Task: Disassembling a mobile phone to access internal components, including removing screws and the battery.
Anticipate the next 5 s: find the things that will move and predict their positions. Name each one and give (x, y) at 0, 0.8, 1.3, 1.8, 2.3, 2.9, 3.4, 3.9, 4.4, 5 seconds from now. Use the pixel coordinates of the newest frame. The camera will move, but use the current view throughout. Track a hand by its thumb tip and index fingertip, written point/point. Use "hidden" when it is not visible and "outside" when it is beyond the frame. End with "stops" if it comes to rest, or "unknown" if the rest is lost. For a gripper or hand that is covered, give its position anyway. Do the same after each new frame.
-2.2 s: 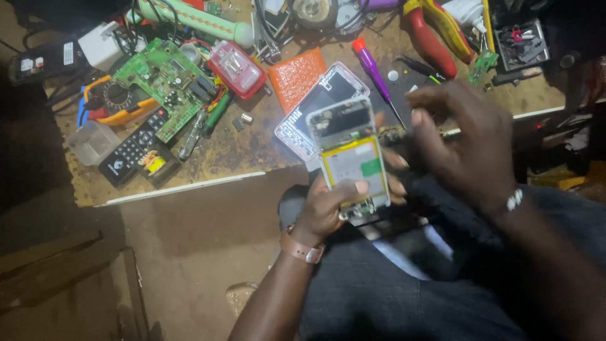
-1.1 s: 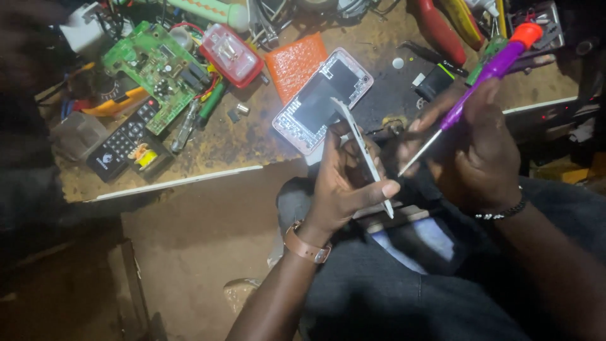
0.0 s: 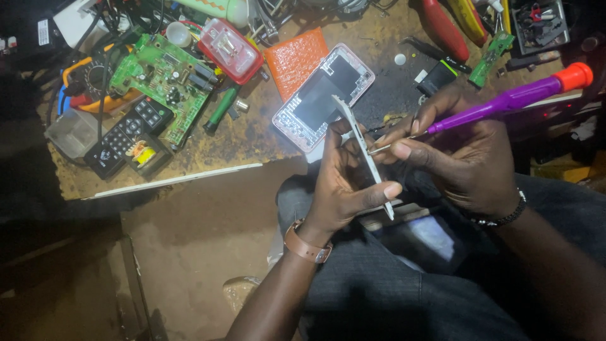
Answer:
white opened smartphone with exposed battery: (364, 155) (364, 155) (363, 155) (363, 156) (363, 156) (368, 151) (366, 149) (366, 151) (382, 195) (388, 194)
purple screwdriver with orange cap: (492, 107) (502, 118) (504, 117) (504, 117) (502, 117) (435, 65) (416, 67) (390, 46) stops
left hand: (395, 189)/(365, 132) (399, 188)/(367, 126) (398, 189)/(366, 123) (398, 189)/(368, 128) (397, 188)/(366, 131) (405, 181)/(361, 122) (402, 177)/(356, 121) (401, 178)/(355, 121) (364, 221)/(392, 195) (379, 219)/(423, 210)
right hand: (398, 147)/(415, 131) (397, 151)/(419, 135) (395, 152)/(416, 136) (396, 152)/(416, 136) (395, 150)/(416, 136) (413, 123)/(415, 103) (412, 118)/(425, 104) (432, 83)/(435, 64) (412, 150)/(370, 134) (395, 161)/(367, 170)

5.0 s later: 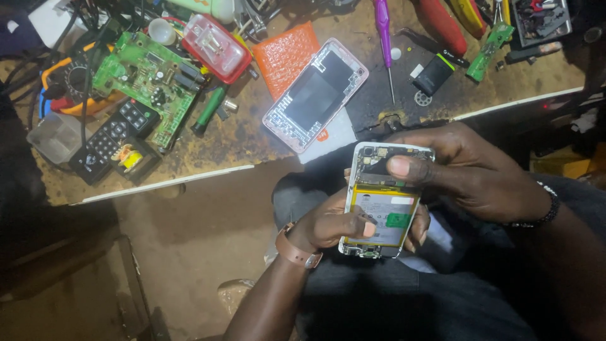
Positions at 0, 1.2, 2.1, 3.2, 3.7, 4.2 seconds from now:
left hand: (373, 228)/(420, 217) (375, 228)/(421, 194) (378, 223)/(402, 196) (378, 227)/(420, 215) (376, 230)/(419, 222) (379, 230)/(422, 222)
right hand: (390, 168)/(361, 175) (382, 189)/(367, 184) (384, 163)/(362, 161) (403, 135)/(401, 182) (389, 151)/(391, 190) (391, 152)/(363, 174)

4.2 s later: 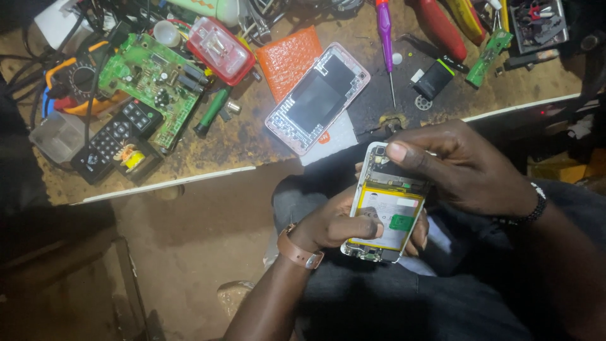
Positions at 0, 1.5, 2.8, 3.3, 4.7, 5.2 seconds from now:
white opened smartphone with exposed battery: (387, 203) (388, 208) (380, 199) (378, 197) (373, 188) (344, 162)
left hand: (380, 232)/(421, 224) (380, 236)/(416, 217) (375, 227)/(399, 197) (372, 228)/(412, 203) (371, 217)/(390, 178) (366, 183)/(372, 117)
right hand: (392, 154)/(364, 176) (374, 192)/(363, 180) (407, 191)/(368, 145) (416, 194)/(373, 134) (398, 181)/(370, 114) (381, 152)/(380, 138)

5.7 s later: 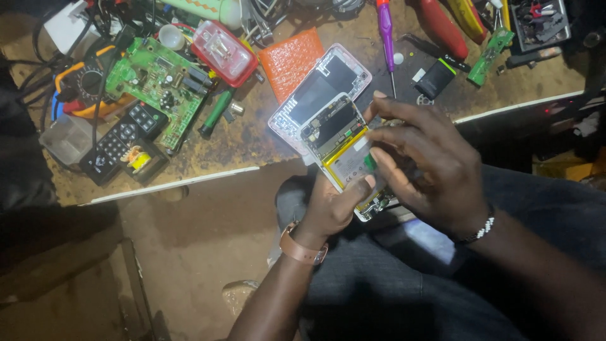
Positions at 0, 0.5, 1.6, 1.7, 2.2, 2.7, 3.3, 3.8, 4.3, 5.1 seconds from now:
white opened smartphone with exposed battery: (348, 154) (353, 156) (358, 165) (368, 177) (385, 191) (385, 191) (386, 191) (386, 189) hidden hidden
left hand: (371, 176)/(369, 155) (376, 181)/(378, 173) (371, 189)/(376, 161) (375, 204)/(391, 175) (389, 215)/(428, 206) (389, 214)/(422, 201) (392, 213)/(432, 200) (391, 212)/(431, 203) (428, 220)/(466, 183) (417, 228)/(468, 201)
right hand: (375, 151)/(372, 133) (378, 155)/(380, 141) (383, 153)/(393, 129) (400, 143)/(401, 101) (404, 136)/(392, 176) (401, 139)/(420, 177) (428, 116)/(379, 152) (431, 116)/(379, 150) (585, 25)/(475, 82) outside/(456, 95)

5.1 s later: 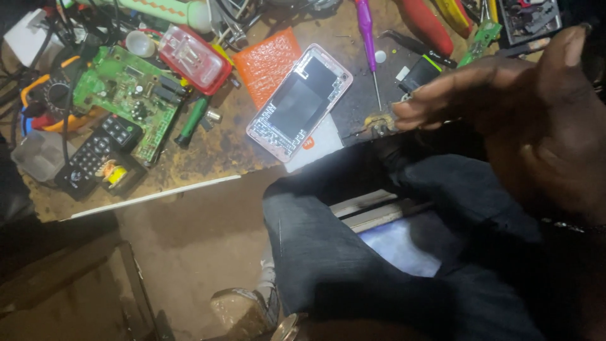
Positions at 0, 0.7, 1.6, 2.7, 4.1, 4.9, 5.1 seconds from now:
white opened smartphone with exposed battery: hidden (341, 197) (321, 172) (319, 175) (357, 191) (141, 165) (169, 158)
pink phone back cover: (299, 103) (299, 103) (299, 103) (299, 103) (299, 103) (299, 103) (330, 102)
left hand: (390, 236)/(447, 202) (351, 220)/(388, 174) (357, 188)/(324, 134) (363, 191)/(315, 138) (384, 214)/(366, 157) (141, 181)/(167, 100) (160, 174)/(196, 94)
right hand: (574, 36)/(423, 97) (387, 137)/(370, 118) (360, 173)/(342, 158) (354, 175)/(336, 170) (412, 115)/(396, 95) (317, 185)/(296, 154) (332, 160)/(357, 152)

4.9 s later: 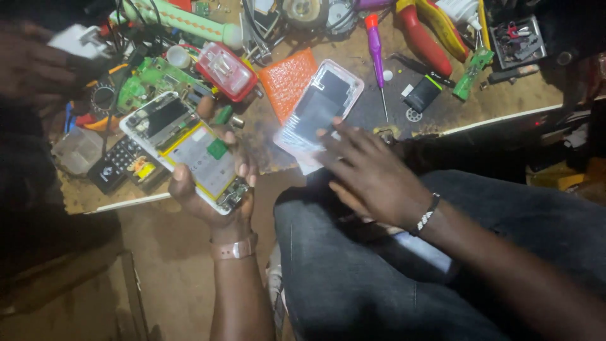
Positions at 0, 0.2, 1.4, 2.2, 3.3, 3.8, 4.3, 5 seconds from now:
white opened smartphone with exposed battery: (187, 153) (211, 149) (296, 112) (290, 97) stops
pink phone back cover: (319, 112) (347, 112) (368, 102) (366, 105) (314, 153) (316, 164) (319, 170) (345, 182)
left hand: (185, 168)/(208, 102) (204, 162)/(233, 99) (275, 145)/(270, 118) (293, 157)/(287, 134) (315, 169)/(317, 185) (311, 169)/(326, 147) (303, 172)/(325, 144) (339, 193)/(346, 155)
right hand: (333, 186)/(315, 156) (348, 163)/(370, 157) (315, 142)/(316, 133) (395, 127)/(408, 130) (366, 188)/(370, 182) (365, 201)/(374, 192) (351, 209)/(346, 155) (365, 174)/(360, 154)

